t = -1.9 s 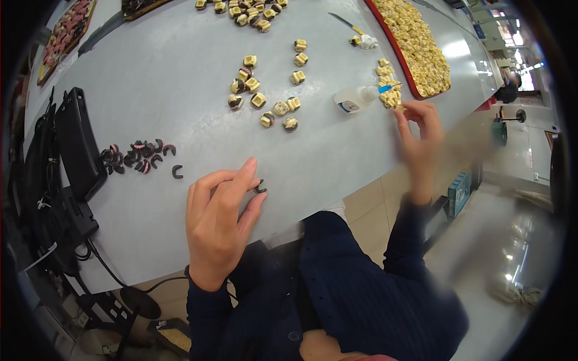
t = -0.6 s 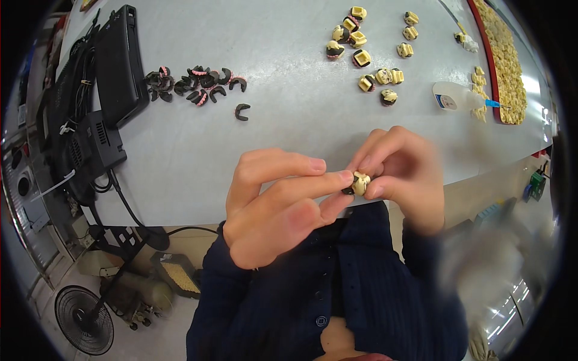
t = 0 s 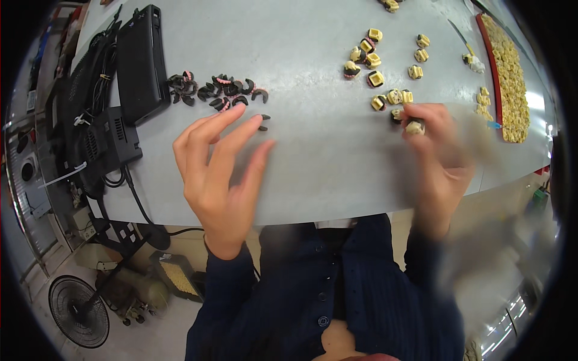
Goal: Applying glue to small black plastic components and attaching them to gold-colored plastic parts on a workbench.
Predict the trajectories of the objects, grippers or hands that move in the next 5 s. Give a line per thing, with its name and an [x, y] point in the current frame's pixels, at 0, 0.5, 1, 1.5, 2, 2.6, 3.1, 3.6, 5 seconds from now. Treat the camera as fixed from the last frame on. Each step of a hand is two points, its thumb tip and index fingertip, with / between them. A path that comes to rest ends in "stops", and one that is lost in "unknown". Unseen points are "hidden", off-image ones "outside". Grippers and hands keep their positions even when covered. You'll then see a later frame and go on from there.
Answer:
glue bottle with blue nozzle: [460, 117] [459, 116] [458, 115] [445, 151] [411, 160] [406, 161] [408, 157] [412, 156] [469, 94]
black U-shaped plastic piece: [414, 121] [399, 61] stops
cream-gold plastic part: [415, 128] [401, 62] stops
black U-shaped plastic piece: [263, 123] [274, 134] [342, 163] [340, 157] [340, 158] [339, 158] [341, 159] [340, 160] [339, 165]
left hand: [268, 146]/[261, 126] [268, 143]/[268, 125] [329, 169]/[340, 146] [328, 168]/[339, 139] [331, 167]/[337, 131] [331, 168]/[338, 131] [333, 169]/[339, 131] [331, 169]/[339, 132] [325, 173]/[336, 137]
right hand: [399, 139]/[401, 108] [413, 98]/[423, 70] [451, 123]/[471, 105] [466, 154]/[458, 130] [418, 164]/[429, 137] [412, 164]/[425, 138] [422, 162]/[426, 138] [424, 160]/[436, 137] [469, 127]/[480, 121]

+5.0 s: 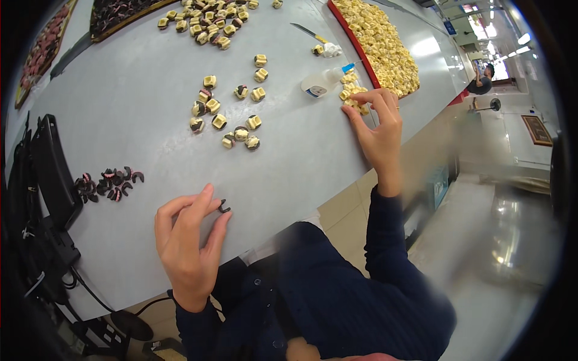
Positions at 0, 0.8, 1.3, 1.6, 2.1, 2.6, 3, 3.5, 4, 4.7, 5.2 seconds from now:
glue bottle with blue nozzle: [321, 84] [321, 84] [321, 84] [321, 84] [321, 84] [321, 84] [321, 84] [321, 84] [321, 84] [335, 88] [312, 145]
black U-shaped plastic piece: [223, 207] [218, 212] [221, 217] [223, 220] [230, 223] [248, 178] [263, 145] [279, 112] [240, 101] stops
cream-gold plastic part: [352, 104] [343, 139] [259, 189] [249, 186] [241, 206] [240, 220] [240, 211] [278, 115] [243, 99] stops
black U-shaped plastic piece: [137, 177] [137, 177] [137, 177] [137, 177] [137, 177] [137, 177] [137, 177] [139, 176] [172, 185] [219, 197] [222, 197]
left hand: [220, 217]/[207, 186] [216, 217]/[199, 196] [225, 216]/[192, 205] [228, 217]/[196, 207] [235, 222]/[200, 210] [231, 227]/[214, 216] [240, 229]/[218, 219] [141, 210]/[142, 181] [152, 206]/[154, 181] [222, 212]/[207, 191] [220, 213]/[212, 191]
right hand: [347, 109]/[355, 99] [344, 136]/[350, 126] [265, 194]/[254, 180] [252, 195]/[244, 177] [248, 213]/[242, 189] [249, 221]/[240, 205] [247, 220]/[225, 195] [282, 115]/[270, 100] [358, 99]/[378, 77] [340, 86]/[349, 62] [322, 155]/[329, 126]

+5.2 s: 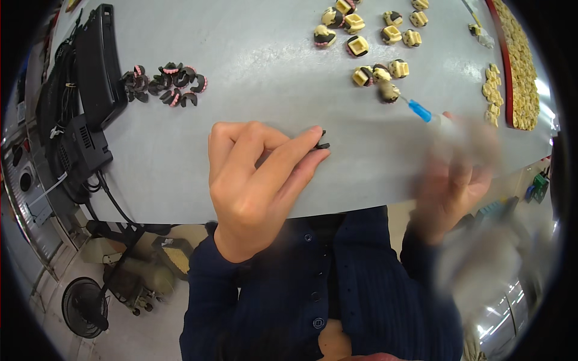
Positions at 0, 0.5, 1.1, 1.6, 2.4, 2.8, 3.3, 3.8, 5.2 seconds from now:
glue bottle with blue nozzle: [458, 138] [411, 155] [406, 155] [398, 153] [487, 128] [476, 117] [470, 116] stops
black U-shaped plastic piece: [322, 141] [325, 145] [329, 145] [327, 146] [293, 142] [311, 134] [312, 140] [336, 154] [401, 75]
cream-gold plastic part: hidden hidden hidden hidden hidden hidden [484, 113] [409, 177] [398, 78]
left hand: [306, 156]/[313, 129] [313, 161]/[319, 128] [316, 162]/[320, 126] [315, 161]/[320, 128] [283, 153]/[288, 133] [300, 146]/[310, 127] [302, 151]/[310, 135] [311, 163]/[328, 145] [193, 115]/[193, 92]
right hand: [460, 154]/[469, 121] [421, 165]/[442, 132] [409, 165]/[437, 133] [416, 164]/[429, 126] [452, 127]/[490, 120] [444, 120]/[471, 98] [488, 126]/[496, 119] [401, 192]/[416, 163] [404, 86]/[399, 63]

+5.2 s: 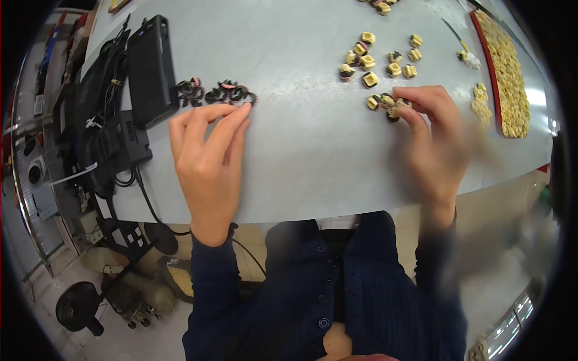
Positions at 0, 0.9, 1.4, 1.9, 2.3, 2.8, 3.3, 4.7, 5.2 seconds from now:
glue bottle with blue nozzle: [458, 128] [458, 128] [459, 129] [446, 119] [457, 121] [453, 121] [465, 138] [414, 165] [407, 166]
black U-shaped plastic piece: [403, 102] [376, 74] [376, 74] hidden hidden hidden hidden hidden hidden
cream-gold plastic part: [401, 105] [378, 73] [378, 73] hidden hidden hidden hidden hidden hidden
black U-shaped plastic piece: hidden [313, 152] hidden hidden hidden [345, 165] [345, 165] [337, 155] [337, 154]
bunch of assembled gold-and-black parts: [379, 72] [379, 72] [379, 72] [379, 72] [371, 60] outside [385, 5] hidden hidden
left hand: [239, 125]/[244, 105] [306, 174]/[323, 150] [335, 165]/[336, 149] [333, 162]/[334, 141] [389, 119]/[361, 44] [389, 35]/outside [372, 62]/[373, 10] [334, 170]/[342, 139] [330, 170]/[339, 137]
right hand: [405, 109]/[400, 92] [463, 140]/[480, 123] [444, 128]/[460, 108] [432, 116]/[443, 102] [442, 119]/[449, 107] [441, 119]/[446, 105] [455, 136]/[456, 117] [394, 178]/[416, 149] [385, 180]/[405, 153]

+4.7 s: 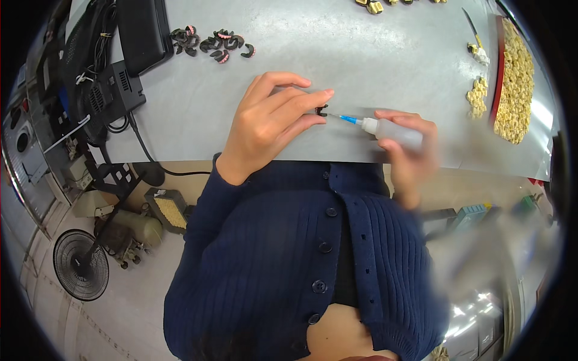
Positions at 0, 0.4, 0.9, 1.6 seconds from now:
right hand: [374, 137]/[399, 117] [365, 136]/[388, 117] stops

